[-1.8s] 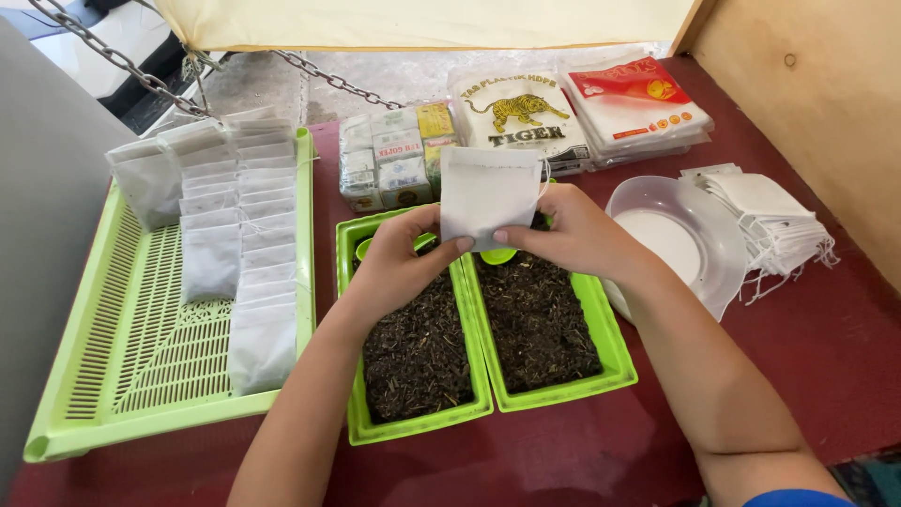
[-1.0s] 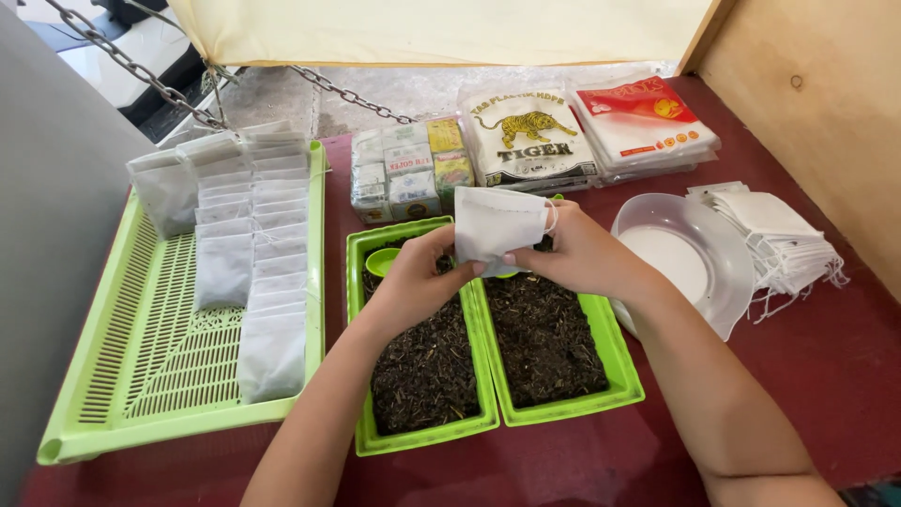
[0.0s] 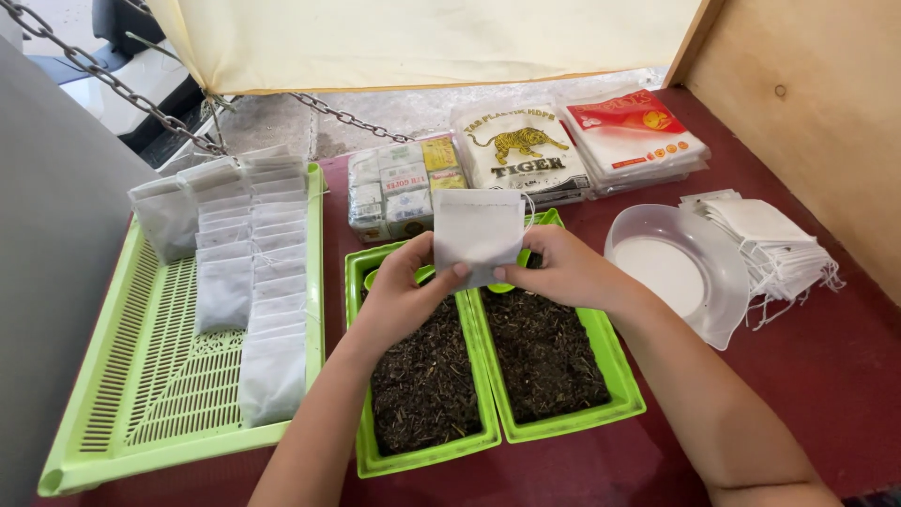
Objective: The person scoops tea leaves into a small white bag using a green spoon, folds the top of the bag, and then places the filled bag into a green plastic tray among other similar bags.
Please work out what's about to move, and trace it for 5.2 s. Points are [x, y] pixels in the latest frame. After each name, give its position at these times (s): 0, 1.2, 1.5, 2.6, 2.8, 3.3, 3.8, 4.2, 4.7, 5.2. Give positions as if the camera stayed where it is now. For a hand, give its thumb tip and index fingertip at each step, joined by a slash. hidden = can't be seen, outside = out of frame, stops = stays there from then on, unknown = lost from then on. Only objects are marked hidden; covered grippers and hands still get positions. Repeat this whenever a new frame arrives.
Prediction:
small white tea bag: [477, 237] [471, 236] [480, 229] [479, 229] [479, 227] [485, 233] [489, 233] [490, 220] [499, 231] [583, 226]
left hand: [472, 268]/[463, 260] [477, 282]/[470, 251] [473, 272]/[471, 253] [468, 265]/[468, 260] [465, 264]/[465, 258] [465, 264]/[464, 260] [469, 261]/[466, 258] [463, 258]/[459, 258] [470, 270]/[465, 261] [539, 257]/[531, 255]
right hand: [493, 274]/[478, 265] [492, 267]/[491, 271] [491, 264]/[478, 259] [490, 267]/[478, 254] [491, 267]/[480, 252] [492, 269]/[476, 255] [489, 267]/[474, 246] [498, 252]/[489, 239] [524, 247]/[516, 227] [630, 211]/[618, 197]

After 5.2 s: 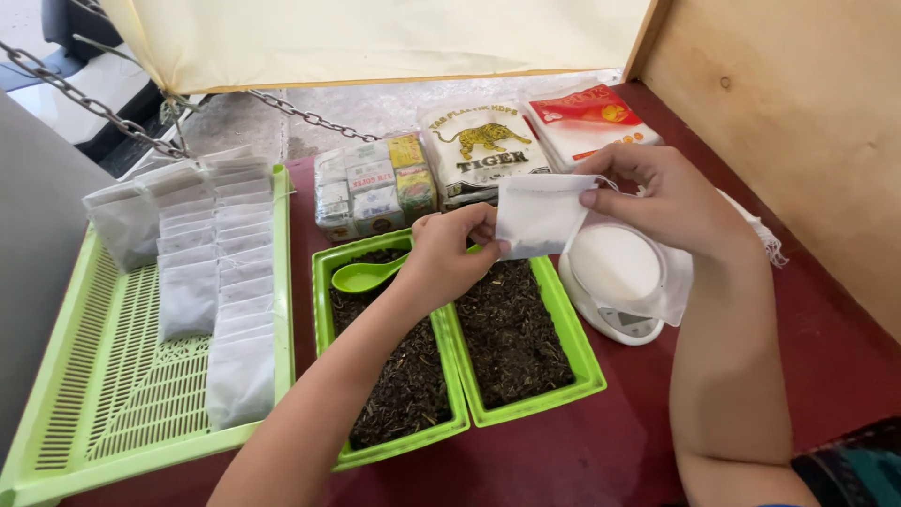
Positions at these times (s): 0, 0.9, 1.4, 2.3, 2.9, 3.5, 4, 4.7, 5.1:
small white tea bag: [541, 214] [633, 224] [629, 226] [630, 226] [629, 224] [521, 238] [318, 293] [146, 352] [186, 321]
left hand: [501, 247]/[494, 244] [592, 231]/[600, 201] [568, 230]/[573, 206] [586, 219]/[584, 195] [584, 227]/[581, 197] [511, 219]/[507, 218] [279, 276]/[289, 267] [101, 335]/[109, 336] [151, 301]/[150, 294]
right hand: [582, 197]/[571, 185] [658, 206]/[652, 195] [658, 217]/[646, 205] [666, 198]/[661, 178] [653, 202]/[658, 199] [548, 212]/[547, 196] [345, 276]/[338, 262] [163, 320]/[173, 318] [193, 282]/[198, 286]

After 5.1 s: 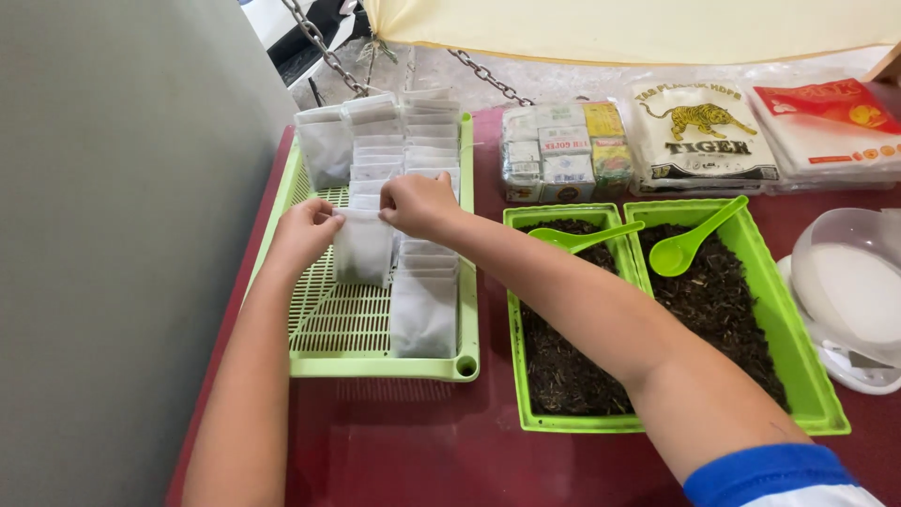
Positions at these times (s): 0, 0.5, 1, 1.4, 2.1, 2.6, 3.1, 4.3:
small white tea bag: [363, 246] [368, 248] [369, 242] [368, 236] [371, 235] [373, 234] [373, 227] [374, 211]
long row of filled tea bags: [428, 237] [428, 237] [428, 237] [428, 237] [429, 219] [429, 221] [428, 208] [430, 191]
short row of filled tea bags: [374, 166] [374, 166] [374, 166] [374, 166] [374, 161] [376, 161] [376, 156] [377, 148]
left hand: [340, 220]/[338, 214] [352, 233]/[336, 199] [353, 234]/[338, 186] [371, 270]/[356, 199] [375, 278]/[368, 205] [371, 259]/[368, 203] [378, 256]/[374, 204] [372, 239]/[364, 196]
right hand: [385, 211]/[387, 216] [392, 214]/[396, 214] [406, 242]/[399, 232] [375, 284]/[372, 265] [408, 346]/[373, 290] [419, 354]/[373, 315] [421, 326]/[387, 283] [430, 286]/[401, 250]

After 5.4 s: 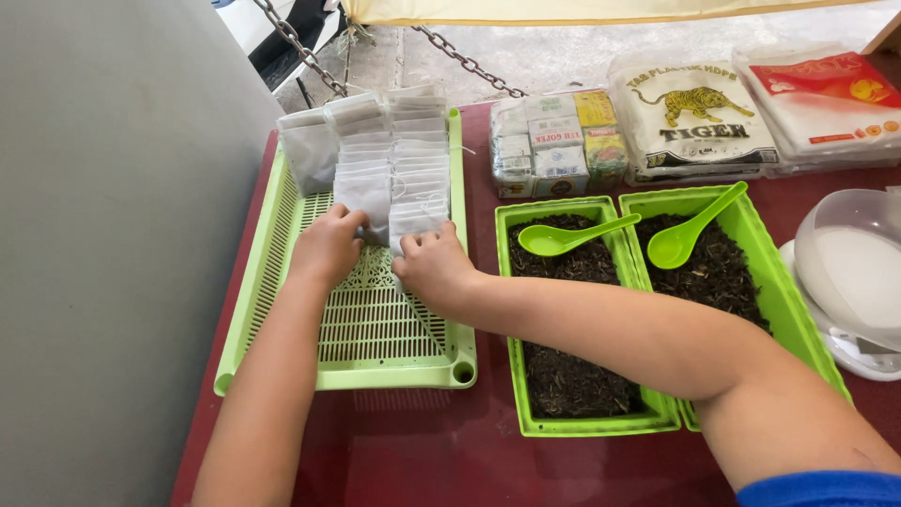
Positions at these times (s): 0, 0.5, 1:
left hand: [357, 244]/[361, 228] [368, 248]/[366, 226] [383, 247]/[384, 224]
right hand: [423, 268]/[410, 267] [425, 291]/[402, 270] [424, 306]/[416, 272]

